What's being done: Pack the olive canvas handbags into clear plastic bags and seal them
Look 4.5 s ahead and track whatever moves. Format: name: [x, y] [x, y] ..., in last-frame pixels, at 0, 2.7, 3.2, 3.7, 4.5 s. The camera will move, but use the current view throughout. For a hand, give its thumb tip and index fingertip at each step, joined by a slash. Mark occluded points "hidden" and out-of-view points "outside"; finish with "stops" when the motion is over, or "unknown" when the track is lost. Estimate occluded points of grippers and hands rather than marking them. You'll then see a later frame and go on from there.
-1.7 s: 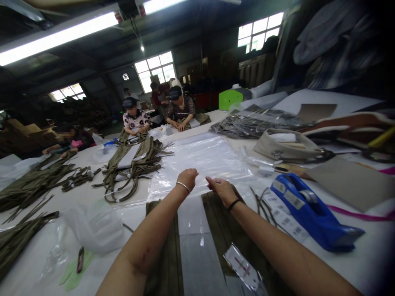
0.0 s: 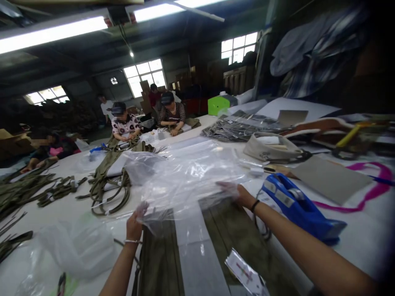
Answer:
olive canvas handbag: [199, 253] [202, 278] [198, 275] [204, 281] [204, 279]
clear plastic bag: [188, 179] [183, 188] stops
left hand: [141, 209]/[143, 203] [128, 238]/[133, 236] [137, 243]/[139, 235] [140, 233]/[143, 236] [142, 222]/[143, 224]
right hand: [224, 184]/[218, 182] [242, 205]/[240, 205] [237, 211]/[234, 212] unknown

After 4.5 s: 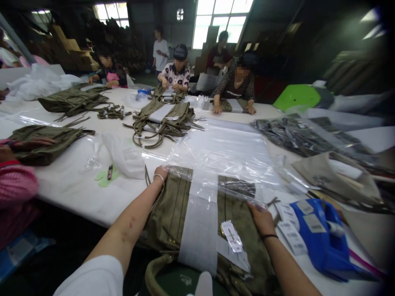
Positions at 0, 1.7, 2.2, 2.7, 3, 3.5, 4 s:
olive canvas handbag: [202, 224] [202, 224] [208, 198] [211, 200] [209, 191] [206, 191] [208, 196]
clear plastic bag: [213, 163] [207, 211] [213, 193] [212, 191] [211, 192] [201, 197] [208, 204]
left hand: [169, 166]/[168, 168] [140, 259]/[140, 261] [158, 224]/[159, 226] [147, 211]/[150, 199] [146, 224]/[146, 210] [130, 235]/[131, 228] [241, 259]/[247, 245]
right hand: [248, 202]/[248, 208] outside [277, 265]/[274, 270] [187, 263]/[174, 250] [167, 209]/[166, 194] [179, 215]/[178, 198] [278, 259]/[295, 250]

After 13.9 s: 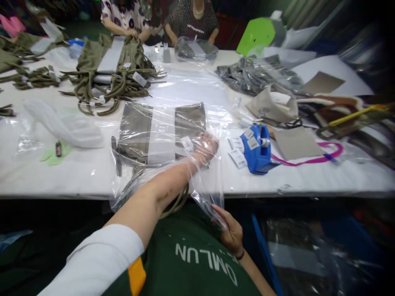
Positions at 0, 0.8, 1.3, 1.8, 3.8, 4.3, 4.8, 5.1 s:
clear plastic bag: [168, 156] [169, 167] [168, 170] [167, 162] [165, 154] [162, 159] [158, 166] [162, 165]
right hand: [222, 219]/[214, 208] [221, 223]/[217, 212] [227, 225]/[220, 214] [184, 191]/[183, 174] [127, 165]/[122, 152] [142, 176]/[135, 162] [207, 218]/[197, 203] [171, 111]/[176, 95]

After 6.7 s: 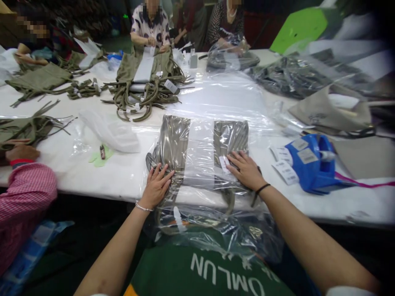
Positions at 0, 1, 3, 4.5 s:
olive canvas handbag: [201, 156] [201, 153] [221, 133] [204, 139]
clear plastic bag: [204, 179] [197, 180] [219, 158] [202, 158]
left hand: [168, 181]/[173, 172] [154, 159]/[146, 155] [181, 153]/[171, 132] [140, 71]/[143, 78]
right hand: [229, 167]/[227, 156] [244, 167]/[260, 159] [255, 167]/[256, 162] [307, 50]/[296, 65]

